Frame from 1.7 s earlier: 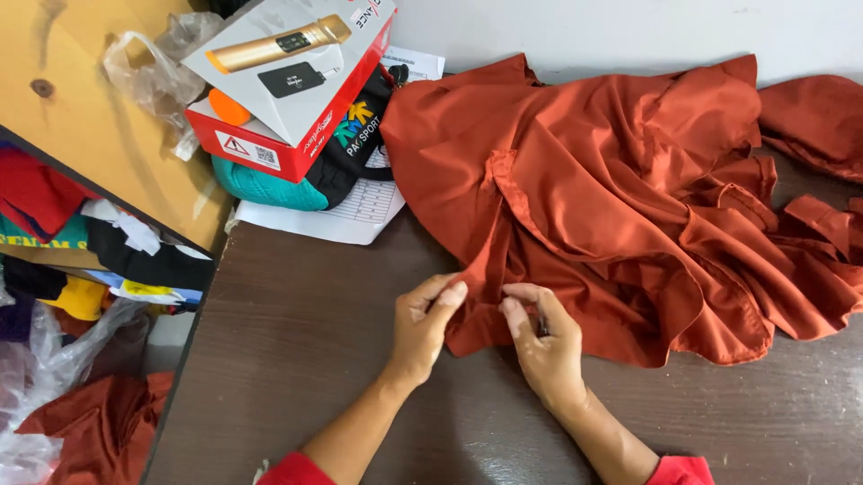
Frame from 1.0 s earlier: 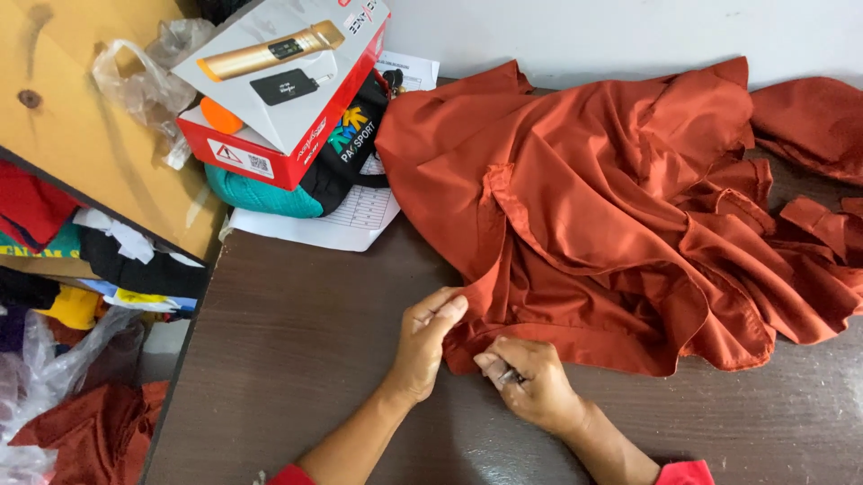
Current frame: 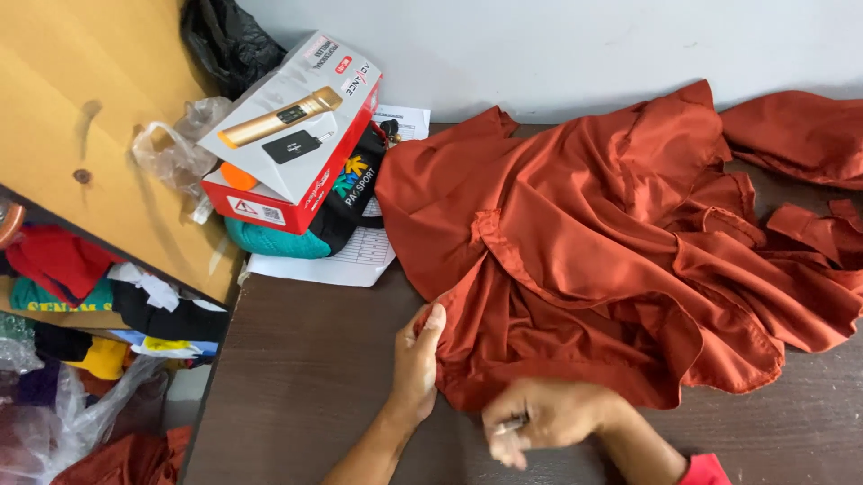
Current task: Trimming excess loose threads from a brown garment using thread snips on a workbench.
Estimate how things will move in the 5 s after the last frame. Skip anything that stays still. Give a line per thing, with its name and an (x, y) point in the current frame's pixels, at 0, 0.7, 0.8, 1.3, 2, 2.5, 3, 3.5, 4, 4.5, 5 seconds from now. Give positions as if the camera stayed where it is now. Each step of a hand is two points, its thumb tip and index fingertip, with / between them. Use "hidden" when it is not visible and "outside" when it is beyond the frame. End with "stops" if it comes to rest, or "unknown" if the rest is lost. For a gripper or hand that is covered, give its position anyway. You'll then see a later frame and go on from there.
rust-brown shirt: (580, 245) (588, 250) (590, 250) (589, 254) (588, 253) (587, 255) (594, 258) (594, 268) (596, 268) stops
thread snips: (511, 423) (517, 338) (510, 342) (514, 333) (500, 336) (514, 327) (515, 331) (534, 355) (547, 339) (531, 349) (495, 405)
left hand: (441, 306)/(461, 306) (455, 320)/(437, 350) (454, 318)/(478, 326) (460, 324)/(468, 317) (464, 332)/(474, 316) (452, 331)/(460, 329) (440, 345)/(439, 347) (463, 338)/(481, 321) (451, 331)/(472, 321) (478, 346)/(472, 350) (465, 334)/(478, 336)
right hand: (499, 458)/(505, 462) (495, 330)/(489, 333) (483, 339)/(488, 353) (502, 341)/(506, 332) (489, 345)/(496, 321) (500, 334)/(504, 327) (484, 331)/(481, 316) (504, 367)/(501, 387) (513, 334)/(510, 328) (504, 342)/(503, 355) (475, 426)/(478, 401)

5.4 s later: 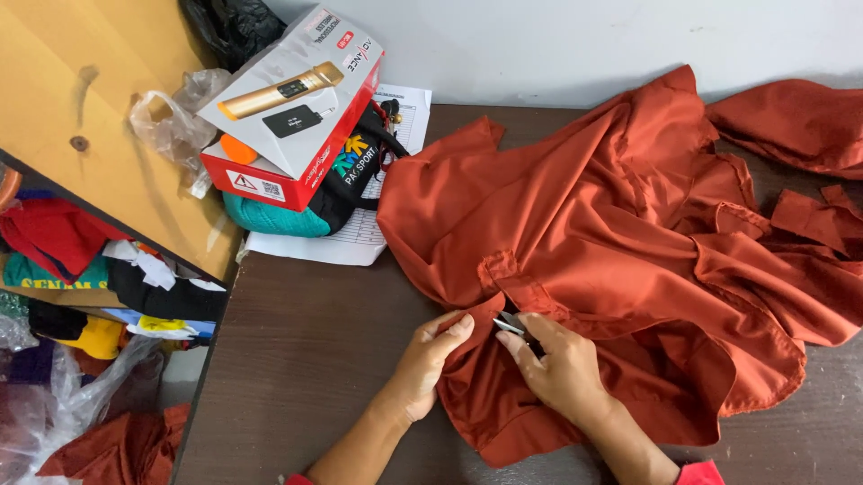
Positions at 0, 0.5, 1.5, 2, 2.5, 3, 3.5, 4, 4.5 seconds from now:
rust-brown shirt: (596, 253) (596, 254) (599, 253) (613, 232) (611, 231) (621, 236) (636, 250) (642, 261) (705, 262)
thread snips: (518, 330) (518, 332) (571, 332) (572, 238) (616, 211) (684, 242) (673, 318) (618, 372) (796, 305)
left hand: (474, 319)/(485, 321) (474, 323)/(488, 324) (469, 306)/(467, 313) (456, 239)/(461, 233) (478, 247)/(486, 245) (536, 357)/(540, 332) (604, 452)/(609, 409) (505, 301)/(505, 276) (518, 319)/(523, 302)
right hand: (505, 340)/(515, 321) (505, 339)/(510, 324) (541, 333)/(539, 320) (550, 237)/(558, 237) (587, 210)/(594, 231) (661, 235)/(654, 246) (643, 304)/(642, 308) (611, 382)/(616, 342) (789, 311)/(801, 339)

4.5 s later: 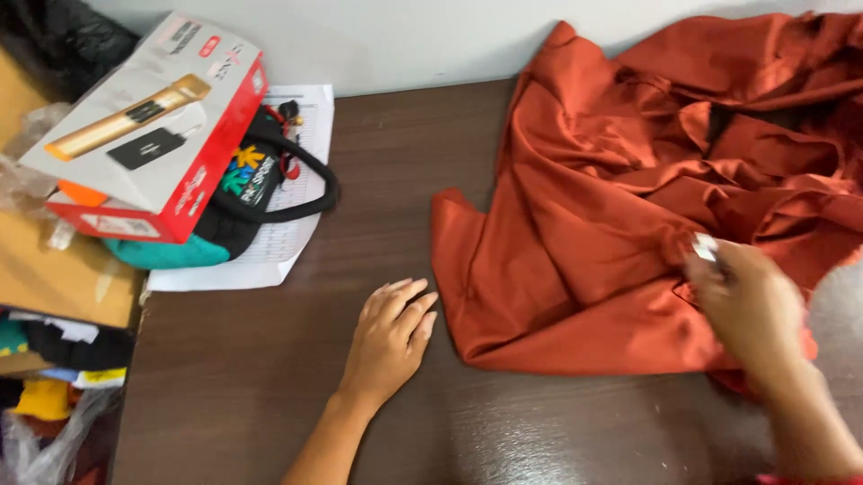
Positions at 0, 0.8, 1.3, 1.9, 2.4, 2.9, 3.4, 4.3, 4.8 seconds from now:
rust-brown shirt: (620, 222) (535, 236) (527, 233) (543, 226) (526, 229) (506, 238) (510, 238) (507, 241) (512, 236)
thread snips: (707, 252) (701, 254) (698, 256) (662, 294) (512, 288) (492, 291) (507, 283) (531, 343) (551, 305)
left hand: (429, 315)/(434, 296) (398, 309)/(408, 283) (389, 308)/(400, 284) (482, 278)/(463, 272) (455, 270)/(465, 273) (452, 273)/(464, 276) (445, 270)/(460, 272) (421, 256)/(428, 256) (539, 414)/(491, 349)
right hand: (700, 259)/(715, 285) (598, 262)/(584, 250) (662, 248)/(641, 254) (612, 278)/(602, 269) (481, 272)/(469, 264) (490, 279)/(479, 279) (489, 288)/(498, 272) (509, 355)/(525, 366) (522, 324)/(523, 315)

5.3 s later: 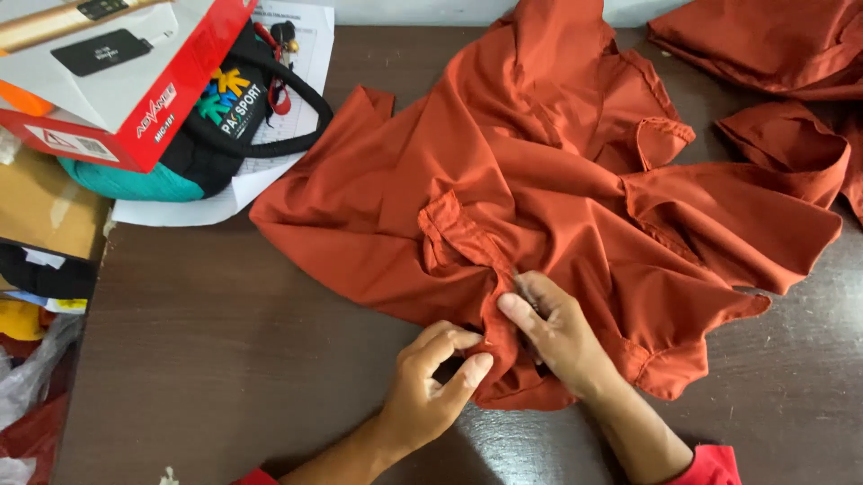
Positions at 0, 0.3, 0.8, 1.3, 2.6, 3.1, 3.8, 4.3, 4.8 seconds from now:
rust-brown shirt: (526, 195) (522, 195) (524, 198) (525, 199) (516, 223) (533, 221) (522, 209) (526, 200) (534, 207)
thread snips: (526, 294) (528, 321) (509, 340) (507, 344) (615, 264) (585, 274) (592, 260) (630, 275) (602, 256)
left hand: (484, 357)/(483, 348) (469, 343)/(470, 333) (466, 339)/(472, 330) (471, 343)/(479, 336) (317, 443)/(363, 405) (519, 359)/(526, 355) (538, 432)/(550, 476) (461, 336)/(479, 352) (467, 307)/(461, 332)
right hand: (502, 296)/(510, 311) (516, 337)/(516, 326) (496, 357)/(508, 349) (493, 359)/(499, 340) (584, 270)/(558, 276) (549, 278)/(533, 291) (552, 274)/(549, 251) (585, 264)/(599, 253) (571, 268)/(573, 250)

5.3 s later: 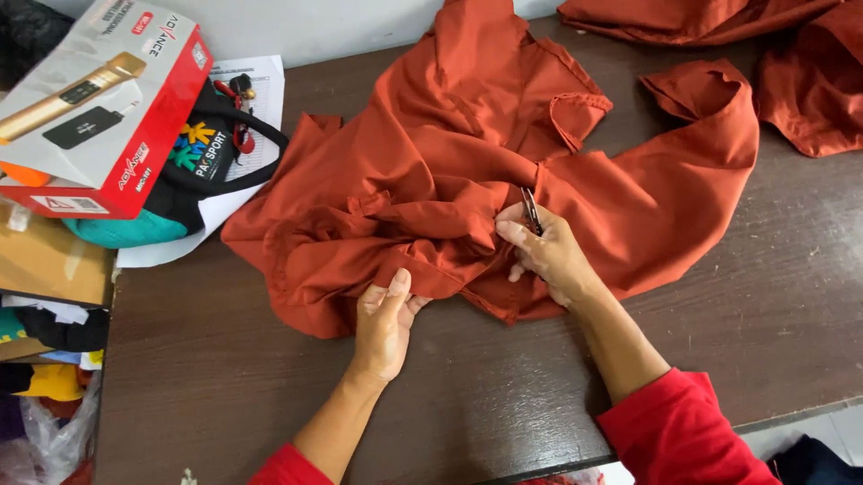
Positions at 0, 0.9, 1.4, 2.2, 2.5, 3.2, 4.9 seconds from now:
rust-brown shirt: (465, 182) (446, 185) (432, 185) (443, 182) (433, 158) (417, 160) (414, 168)
thread snips: (531, 212) (479, 280) (479, 293) (473, 281) (440, 225) hidden hidden
left hand: (405, 277)/(413, 271) (418, 281)/(418, 287) (414, 282)/(417, 294) (424, 274)/(424, 248) (405, 222)/(403, 208) (388, 219)/(390, 206) (406, 234)/(393, 266)
right hand: (499, 224)/(500, 217) (448, 275)/(446, 265) (450, 304)/(454, 315) (457, 273)/(451, 268) (427, 224)/(424, 217) (417, 236)/(409, 238) (455, 402)/(436, 401)

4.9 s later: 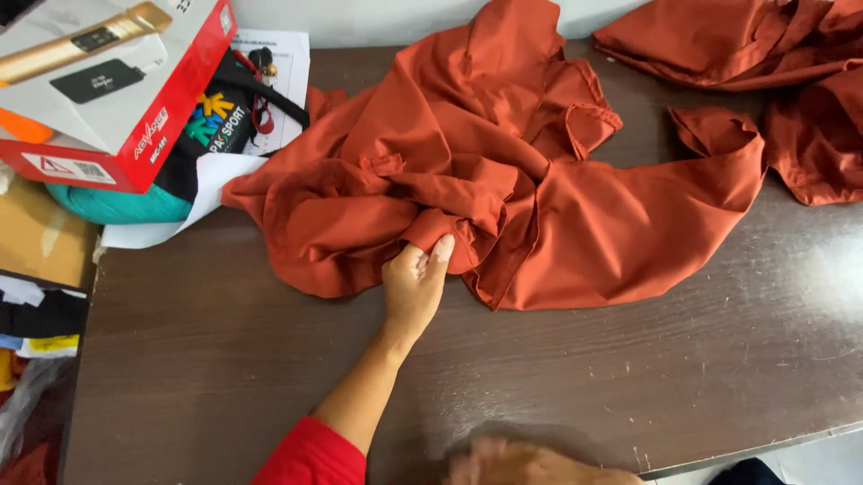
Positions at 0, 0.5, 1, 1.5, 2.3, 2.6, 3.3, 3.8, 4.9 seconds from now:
rust-brown shirt: (465, 175) (468, 171) (488, 178) (474, 179) (423, 185) (419, 184) (402, 178) (390, 182) (399, 187)
thread snips: hidden (612, 215) (544, 253) (545, 270) (713, 216) (715, 226) (693, 214) (620, 266) (651, 203)
left hand: (448, 242)/(431, 274) (438, 251)/(435, 252) (445, 245)/(446, 247) (421, 243)/(419, 269) (365, 256)/(329, 211) (409, 268)/(400, 227) (383, 254)/(374, 217) (384, 256)/(377, 221) (378, 241)/(376, 223)
right hand: (476, 418)/(457, 417) (588, 218)/(574, 213) (540, 256)/(536, 235) (527, 263)/(516, 251) (697, 213)/(686, 222) (696, 224)/(691, 254) (659, 226)/(648, 202) (609, 268)/(583, 261) (619, 201)/(612, 228)

